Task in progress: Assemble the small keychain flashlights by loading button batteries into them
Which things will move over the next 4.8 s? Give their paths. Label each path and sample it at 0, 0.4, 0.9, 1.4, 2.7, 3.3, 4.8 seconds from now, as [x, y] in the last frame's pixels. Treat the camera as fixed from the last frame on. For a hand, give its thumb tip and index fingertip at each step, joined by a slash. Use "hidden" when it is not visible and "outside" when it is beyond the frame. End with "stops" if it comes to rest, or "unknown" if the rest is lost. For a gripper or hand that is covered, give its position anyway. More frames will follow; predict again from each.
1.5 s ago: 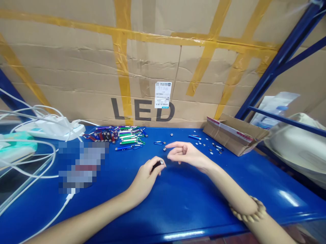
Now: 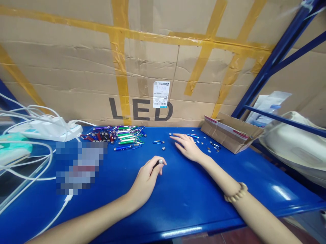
black keychain flashlight body: [157, 163] [161, 167] [160, 165] [156, 164] [153, 162] [153, 160] [163, 167]
silver flashlight end cap: [164, 148] [164, 148] [164, 148] [164, 148] [164, 149] [168, 145] [173, 198]
silver button battery: hidden hidden [168, 146] [160, 158] [157, 156] hidden hidden
left hand: [163, 162]/[167, 167] [165, 166]/[172, 170] [164, 165]/[169, 166] [162, 163]/[165, 166] [160, 158]/[163, 160] [158, 159]/[161, 158] [162, 166]/[170, 163]
right hand: [176, 143]/[170, 138] [169, 146]/[166, 145] [169, 148]/[167, 148] [166, 163]/[160, 162] [165, 151]/[162, 149] [168, 148]/[165, 144] [166, 168]/[169, 176]

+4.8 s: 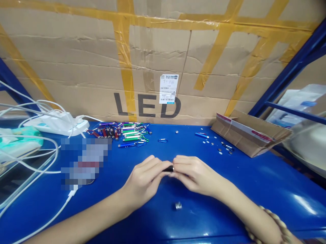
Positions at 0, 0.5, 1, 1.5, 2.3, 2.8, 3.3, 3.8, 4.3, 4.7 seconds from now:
black keychain flashlight body: [168, 169] [156, 152] [152, 153] [154, 154] [149, 154] [154, 163] [155, 163] [158, 163] [163, 165] [164, 169]
silver flashlight end cap: [178, 206] [178, 206] hidden hidden hidden [169, 152] [168, 154] [166, 156] [169, 164] [168, 168]
left hand: [166, 169]/[175, 165] [161, 153]/[162, 154] [158, 151]/[159, 151] [158, 155]/[160, 155] [153, 150]/[155, 152] [163, 158]/[163, 165] [163, 160]/[165, 163] [164, 161]/[169, 164] [163, 164]/[168, 167] [159, 166]/[166, 167]
right hand: [171, 172]/[174, 180] [166, 163]/[164, 165] outside unknown

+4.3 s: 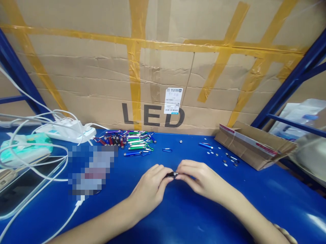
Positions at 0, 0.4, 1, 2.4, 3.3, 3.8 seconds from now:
black keychain flashlight body: [169, 176] [171, 181] [167, 174] [161, 171] [166, 173] [168, 176]
silver flashlight end cap: [175, 175] [175, 179] [175, 174] [175, 168] [173, 170] [174, 175]
left hand: [169, 175]/[175, 178] [166, 177]/[173, 178] [171, 174]/[176, 177] [168, 168]/[170, 173] [169, 173]/[175, 173] [170, 177]/[175, 175]
right hand: [177, 174]/[175, 180] [172, 182]/[178, 194] [173, 170]/[179, 182] [172, 172]/[172, 166] [175, 170]/[174, 173] [174, 174]/[175, 178]

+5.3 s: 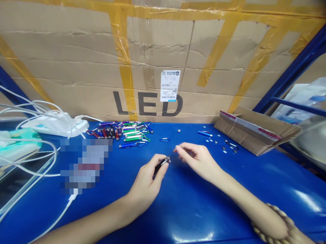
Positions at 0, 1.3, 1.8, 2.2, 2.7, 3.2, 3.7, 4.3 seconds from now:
black keychain flashlight body: [160, 167] [166, 170] [154, 161] [152, 163] [152, 167] [152, 166] [151, 162] [155, 166]
silver flashlight end cap: [168, 160] [172, 163] [153, 155] [151, 154] [153, 159] [152, 156] [149, 152] [156, 160]
black carabiner clip: [232, 145] [228, 142] [198, 136] [170, 173] [169, 172] [168, 170] [171, 160] [167, 161]
left hand: [167, 165]/[170, 165] [175, 167]/[172, 173] [163, 155]/[162, 167] [166, 158]/[157, 163] [161, 160]/[155, 167] [160, 158]/[154, 164] [164, 157]/[157, 162] [163, 161]/[160, 166]
right hand: [175, 148]/[173, 154] [229, 146]/[228, 143] [199, 135]/[196, 137] [167, 167]/[161, 170] [165, 175]/[165, 178] [165, 173]/[162, 175] [163, 164]/[157, 158] [169, 163]/[162, 162]

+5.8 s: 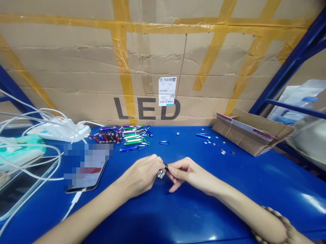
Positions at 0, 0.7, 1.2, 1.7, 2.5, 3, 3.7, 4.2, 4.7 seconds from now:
black keychain flashlight body: [160, 174] [164, 171] [165, 168] [163, 167] [150, 163] [154, 167] [158, 168] [163, 169] [156, 166]
silver flashlight end cap: [161, 175] [165, 172] [167, 165] [167, 164] [152, 154] [157, 159] [161, 163] [167, 165] [161, 160]
black carabiner clip: [167, 167] [168, 168] [171, 160] [168, 159] [164, 171] [167, 179] [168, 177] [172, 162] [168, 160]
left hand: [158, 167]/[163, 175] [163, 169]/[166, 173] [166, 170]/[167, 169] [163, 168]/[164, 170] [161, 157]/[154, 163] [163, 162]/[157, 169] [161, 167]/[157, 173] [165, 170]/[163, 175] [163, 163]/[160, 170]
right hand: [167, 169]/[175, 183] [165, 166]/[162, 177] [177, 163]/[167, 159] [171, 161]/[165, 163] [163, 172]/[153, 170] [162, 182]/[164, 185] [163, 176]/[170, 189] [173, 164]/[172, 171] [170, 164]/[169, 170]

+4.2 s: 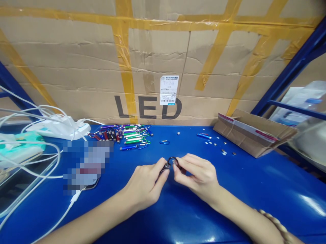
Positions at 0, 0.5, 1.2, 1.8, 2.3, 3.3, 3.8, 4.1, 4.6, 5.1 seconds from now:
black keychain flashlight body: [164, 169] [156, 165] [137, 150] [121, 136] [133, 145] [154, 160] [154, 162] [153, 160] [154, 162] [159, 159]
silver flashlight end cap: [168, 165] [162, 160] [159, 148] hidden hidden hidden [169, 156] [168, 153] [167, 155] [166, 158]
black carabiner clip: [174, 162] [169, 160] [163, 152] hidden hidden [168, 161] [168, 166] [167, 163] [170, 170] [169, 164]
left hand: [165, 170]/[164, 175] [164, 163]/[161, 169] [149, 151]/[153, 148] [133, 128]/[134, 127] [138, 133]/[143, 134] [164, 159]/[163, 163] [166, 160]/[167, 165] [165, 159]/[166, 162] [166, 161]/[170, 163] [162, 155]/[163, 155]
right hand: [174, 164]/[173, 172] [171, 165]/[170, 170] [178, 158]/[173, 155] [157, 157]/[153, 147] [163, 148]/[160, 145] [168, 154]/[166, 146] [165, 161]/[162, 148] [166, 156]/[162, 148] [166, 165]/[160, 159] [167, 157]/[163, 146]

